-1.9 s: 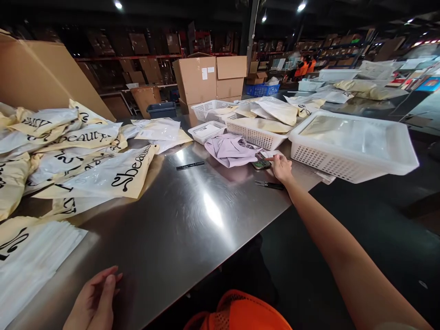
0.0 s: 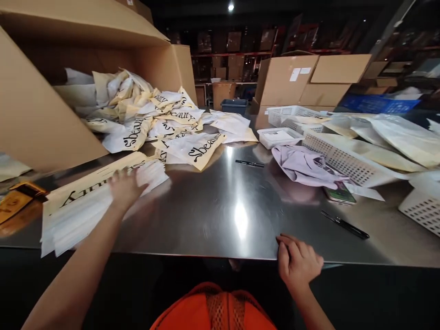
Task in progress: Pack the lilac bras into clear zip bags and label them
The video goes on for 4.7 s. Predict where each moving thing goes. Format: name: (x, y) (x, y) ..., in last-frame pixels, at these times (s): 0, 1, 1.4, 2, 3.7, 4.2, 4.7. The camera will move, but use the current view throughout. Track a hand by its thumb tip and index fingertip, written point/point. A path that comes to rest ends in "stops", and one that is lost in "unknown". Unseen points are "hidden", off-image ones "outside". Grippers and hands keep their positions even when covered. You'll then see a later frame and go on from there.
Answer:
clear zip bag with cream printed edge: (192, 149) (193, 145) (224, 177) (212, 216) (249, 231) (229, 227) (216, 245)
lilac bra with tag: hidden hidden hidden hidden (220, 241) (230, 226) (239, 212)
left hand: (151, 179)/(140, 169) (231, 139)/(229, 135) (187, 137)/(187, 138) (259, 277)/(260, 301) (221, 213)/(214, 220) (200, 195)/(196, 198) (214, 289)/(219, 261)
right hand: (283, 241)/(279, 237) (287, 245)/(279, 238) (308, 244)/(291, 228) (269, 255)/(273, 265) (234, 218)/(225, 214) unknown

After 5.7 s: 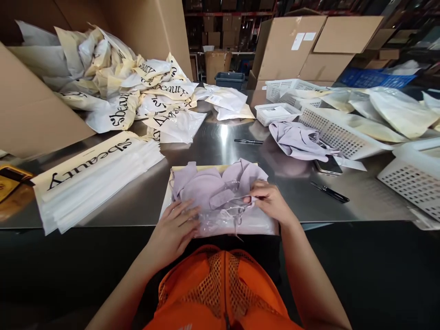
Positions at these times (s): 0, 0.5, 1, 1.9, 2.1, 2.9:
lilac bra with tag: (217, 188) (225, 192) (218, 190) (232, 175) (218, 152) (226, 188)
right hand: (243, 198)/(245, 202) (282, 189)/(292, 184) (277, 182)/(297, 184) outside/(428, 116) outside (347, 121)/(321, 135)

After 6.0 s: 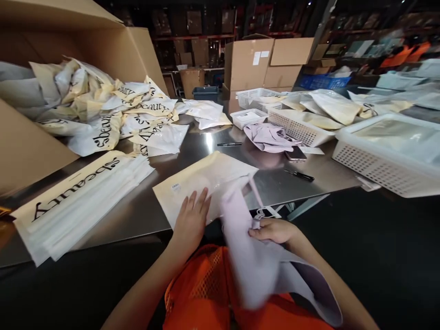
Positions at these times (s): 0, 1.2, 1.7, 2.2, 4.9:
clear zip bag with cream printed edge: (203, 186) (230, 189) (221, 193) (223, 192) hidden
lilac bra with tag: (254, 252) hidden (230, 195) (230, 195) hidden
left hand: (200, 214)/(210, 198) (214, 232)/(242, 203) (198, 205)/(211, 172) (195, 219)/(216, 193) (174, 211)/(173, 212)

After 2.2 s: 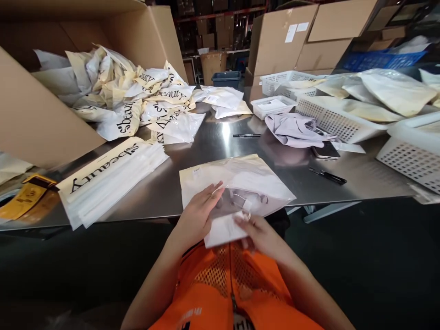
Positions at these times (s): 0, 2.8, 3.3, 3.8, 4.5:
clear zip bag with beige garment: (177, 127) (177, 127) (177, 127) (188, 122) (205, 192)
left hand: (203, 210)/(226, 186) (184, 198)/(183, 199) (168, 143)/(165, 130) (187, 118)/(186, 121) (261, 156)/(254, 157)
right hand: (234, 214)/(237, 232) (286, 157)/(286, 147) (259, 186)/(259, 174) (262, 184)/(263, 173) (274, 167)/(261, 169)

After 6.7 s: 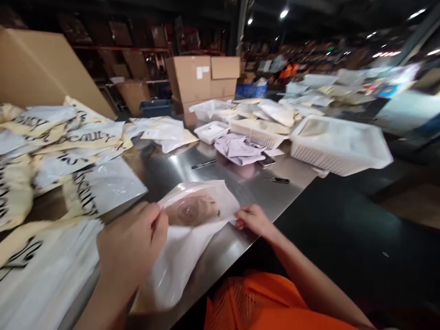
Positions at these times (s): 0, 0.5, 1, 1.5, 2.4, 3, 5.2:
clear zip bag with beige garment: (186, 234) (196, 238) (201, 246) (211, 212) (195, 217) (188, 210) (207, 228)
left hand: (167, 214)/(160, 234) (208, 226)/(195, 240) (176, 195)/(173, 205) (166, 197)/(169, 200) (209, 231)/(195, 245) (173, 216)/(161, 231) (250, 253)/(264, 268)
right hand: (232, 215)/(236, 224) (218, 223)/(225, 228) (217, 218)/(215, 219) (251, 222)/(249, 222) (208, 267)/(212, 275) (215, 206)/(210, 206) (209, 165)/(211, 174)

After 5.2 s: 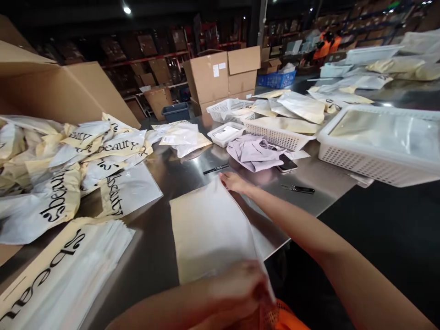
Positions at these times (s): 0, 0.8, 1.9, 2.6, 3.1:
clear zip bag with beige garment: (213, 238) (202, 244) (195, 251) stops
black marker pen: (216, 170) (224, 158) (265, 220) (259, 234) (257, 234)
left hand: (257, 273)/(271, 294) (211, 242)/(195, 220) (246, 276)/(236, 271) stops
right hand: (218, 171)/(220, 180) (220, 164)/(221, 161) (248, 223)/(255, 221) (241, 236)/(245, 233) (241, 237)/(245, 234)

